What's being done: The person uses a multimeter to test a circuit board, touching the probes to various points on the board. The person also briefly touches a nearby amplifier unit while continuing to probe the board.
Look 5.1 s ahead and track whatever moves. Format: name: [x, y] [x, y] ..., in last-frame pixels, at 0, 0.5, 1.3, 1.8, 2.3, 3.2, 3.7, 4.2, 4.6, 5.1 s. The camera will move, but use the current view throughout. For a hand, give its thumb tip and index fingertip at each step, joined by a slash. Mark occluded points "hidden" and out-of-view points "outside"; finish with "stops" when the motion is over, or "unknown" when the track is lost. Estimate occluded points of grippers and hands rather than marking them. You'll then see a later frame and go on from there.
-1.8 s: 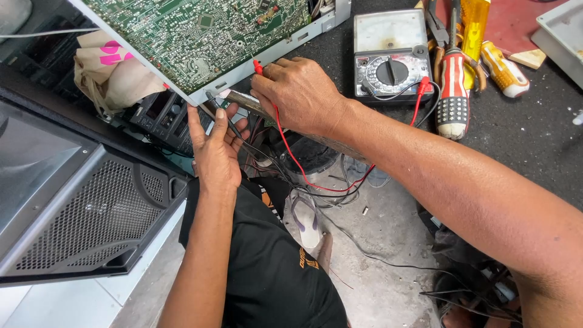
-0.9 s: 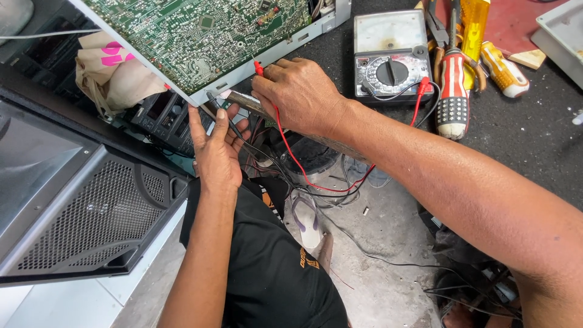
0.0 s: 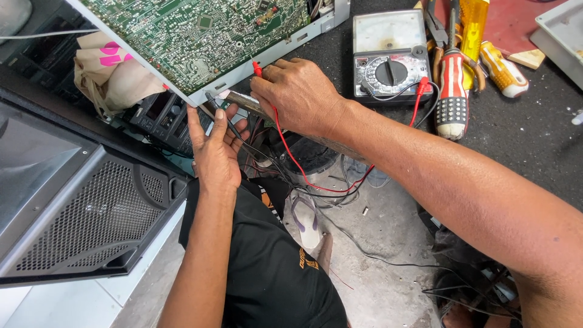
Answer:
red multimeter probe: [259, 72] [254, 60] [255, 57] [245, 29] [282, 40] [280, 54] [268, 52] [263, 49] [251, 60] [244, 60]
left hand: [219, 111]/[192, 98] [221, 114]/[192, 104] [219, 111]/[210, 103] [222, 111]/[211, 101] [219, 112]/[207, 104] stops
right hand: [257, 90]/[268, 93] [248, 85]/[254, 81] [243, 59]/[238, 47] [235, 28]/[230, 6] [267, 11]/outside [260, 31]/[260, 30] [253, 35]/[253, 29] [245, 37]/[248, 24] [234, 50]/[233, 34] [226, 50]/[228, 37]

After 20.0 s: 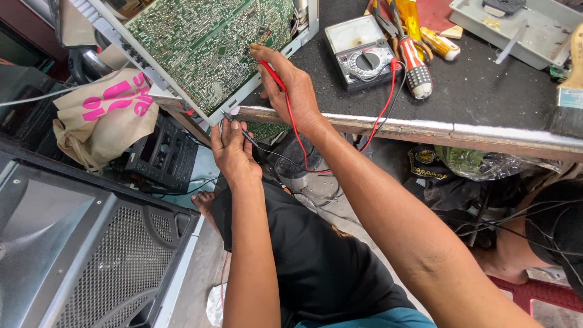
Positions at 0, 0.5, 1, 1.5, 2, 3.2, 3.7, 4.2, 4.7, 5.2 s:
left hand: [235, 126]/[215, 126] [235, 127]/[214, 126] [235, 126]/[214, 126] [235, 126]/[215, 125] [235, 126]/[214, 127] [236, 127]/[217, 126] [238, 123]/[222, 120] [241, 125]/[225, 120] [226, 153]/[230, 141] outside

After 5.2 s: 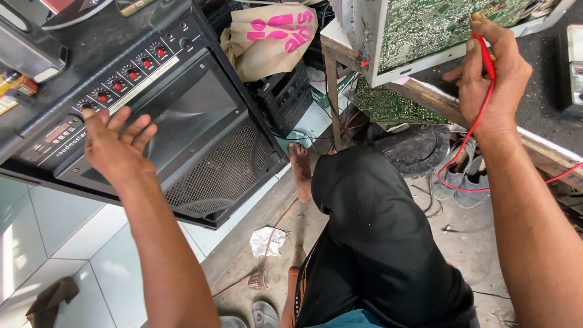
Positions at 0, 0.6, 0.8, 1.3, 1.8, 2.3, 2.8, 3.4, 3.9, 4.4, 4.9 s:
red multimeter probe: [486, 56] [499, 62] [497, 61] [496, 63] [497, 63] [497, 60] [498, 60] [501, 60] stops
left hand: [85, 112]/[109, 111] [79, 108]/[97, 109] [80, 108]/[97, 109] [82, 108]/[99, 109] [94, 94]/[111, 100] [93, 98]/[100, 101] [97, 93]/[102, 99] [239, 131]/[248, 125] unknown
right hand: [474, 41]/[472, 31] [491, 38]/[483, 33] [487, 37]/[480, 33] [485, 39]/[478, 35] [488, 40]/[482, 35] [490, 39]/[480, 36] [491, 40]/[479, 38] [497, 42]/[484, 36] stops

